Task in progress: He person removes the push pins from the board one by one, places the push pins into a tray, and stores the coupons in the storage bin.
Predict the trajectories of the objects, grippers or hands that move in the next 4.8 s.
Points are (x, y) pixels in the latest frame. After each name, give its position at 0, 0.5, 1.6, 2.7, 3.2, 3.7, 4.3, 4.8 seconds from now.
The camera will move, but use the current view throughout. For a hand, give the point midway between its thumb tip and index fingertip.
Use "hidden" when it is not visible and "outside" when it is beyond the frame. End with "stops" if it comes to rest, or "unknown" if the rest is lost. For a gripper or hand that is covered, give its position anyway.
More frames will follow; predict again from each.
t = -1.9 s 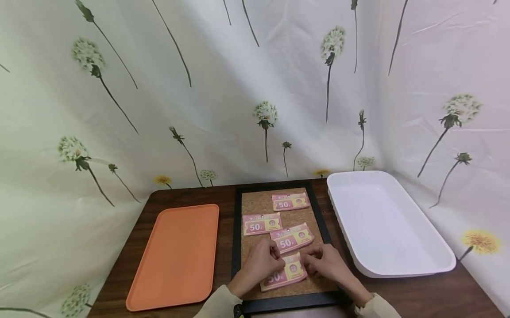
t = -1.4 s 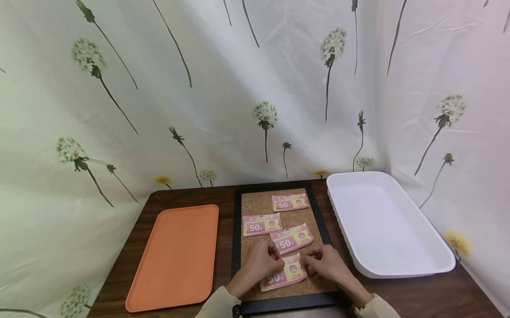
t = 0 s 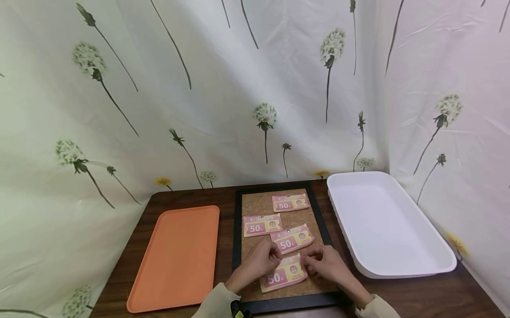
pink and yellow coupon: (283, 273) (283, 273) (281, 272) (296, 252) (316, 233) (346, 214) (370, 216) (373, 225)
left hand: (269, 260) (268, 261) (268, 255) (227, 236) (200, 236) (185, 243) (180, 247) (178, 248)
right hand: (291, 258) (290, 258) (289, 262) (304, 240) (325, 225) (357, 211) (382, 214) (386, 225)

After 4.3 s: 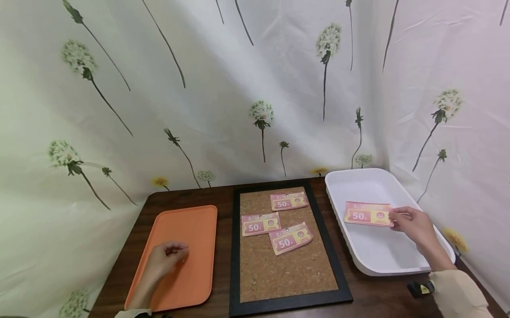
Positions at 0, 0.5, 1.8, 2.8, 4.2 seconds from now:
pink and yellow coupon: (369, 214) (372, 223) (377, 233) stops
left hand: (177, 248) (176, 249) (177, 253) (178, 248) (216, 228)
right hand: (381, 212) (385, 223) (389, 236) (370, 218) (329, 208)

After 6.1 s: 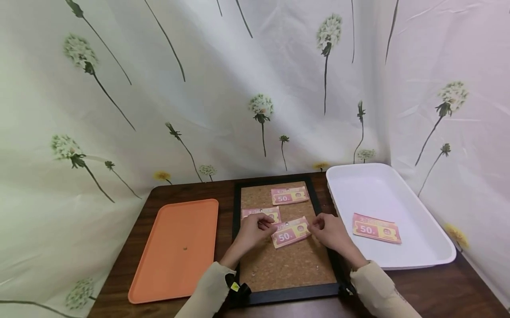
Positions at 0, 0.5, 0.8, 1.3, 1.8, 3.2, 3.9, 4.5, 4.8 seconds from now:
left hand: (265, 226) (268, 226) (270, 226) (273, 225) (275, 224) (278, 225) stops

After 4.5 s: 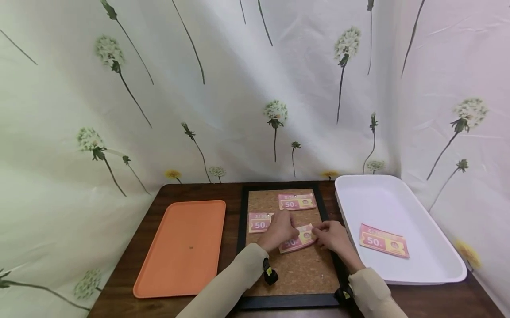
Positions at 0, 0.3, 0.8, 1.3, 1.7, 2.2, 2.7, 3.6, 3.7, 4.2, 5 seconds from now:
left hand: (287, 233) (287, 232) (287, 230) (287, 230) (286, 229) (286, 229) (285, 230) (285, 229) (285, 229) (284, 228) (270, 219)

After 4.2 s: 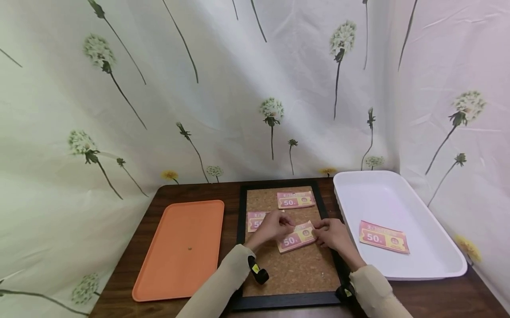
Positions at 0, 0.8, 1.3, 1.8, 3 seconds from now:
pink and yellow coupon: (296, 237) (300, 230) (312, 220) (334, 212) (385, 221)
left hand: (283, 227) (268, 218) (259, 217) (250, 216) (199, 220)
right hand: (304, 229) (308, 223) (322, 215) (345, 208) (400, 222)

